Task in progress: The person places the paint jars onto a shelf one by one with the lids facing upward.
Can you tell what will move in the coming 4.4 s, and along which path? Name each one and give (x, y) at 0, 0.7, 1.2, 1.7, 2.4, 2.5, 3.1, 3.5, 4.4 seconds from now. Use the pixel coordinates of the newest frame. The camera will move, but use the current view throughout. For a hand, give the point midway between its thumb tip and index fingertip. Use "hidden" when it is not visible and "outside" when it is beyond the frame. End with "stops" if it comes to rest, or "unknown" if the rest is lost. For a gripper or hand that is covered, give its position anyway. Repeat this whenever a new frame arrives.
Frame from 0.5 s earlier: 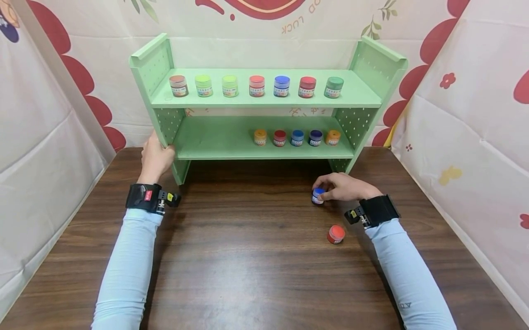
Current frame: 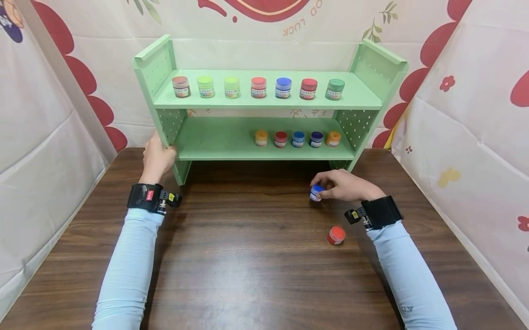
small blue paint jar: (317, 192) (286, 177) (250, 138) (242, 138) stops
right hand: (324, 191) (292, 176) (255, 138) (246, 139) (246, 136) (247, 136) (283, 154) (314, 171) (335, 217)

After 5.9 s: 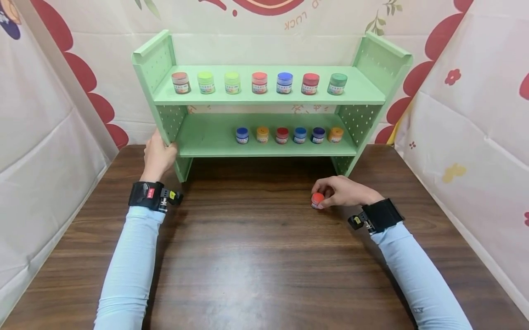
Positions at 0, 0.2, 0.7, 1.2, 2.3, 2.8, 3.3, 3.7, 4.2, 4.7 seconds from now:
small red paint jar: (317, 200) (316, 198) (316, 198) (303, 190) (224, 128) (219, 134) stops
right hand: (324, 201) (325, 199) (323, 198) (311, 188) (230, 130) (225, 133) (224, 134) (221, 128) (238, 167) (278, 195)

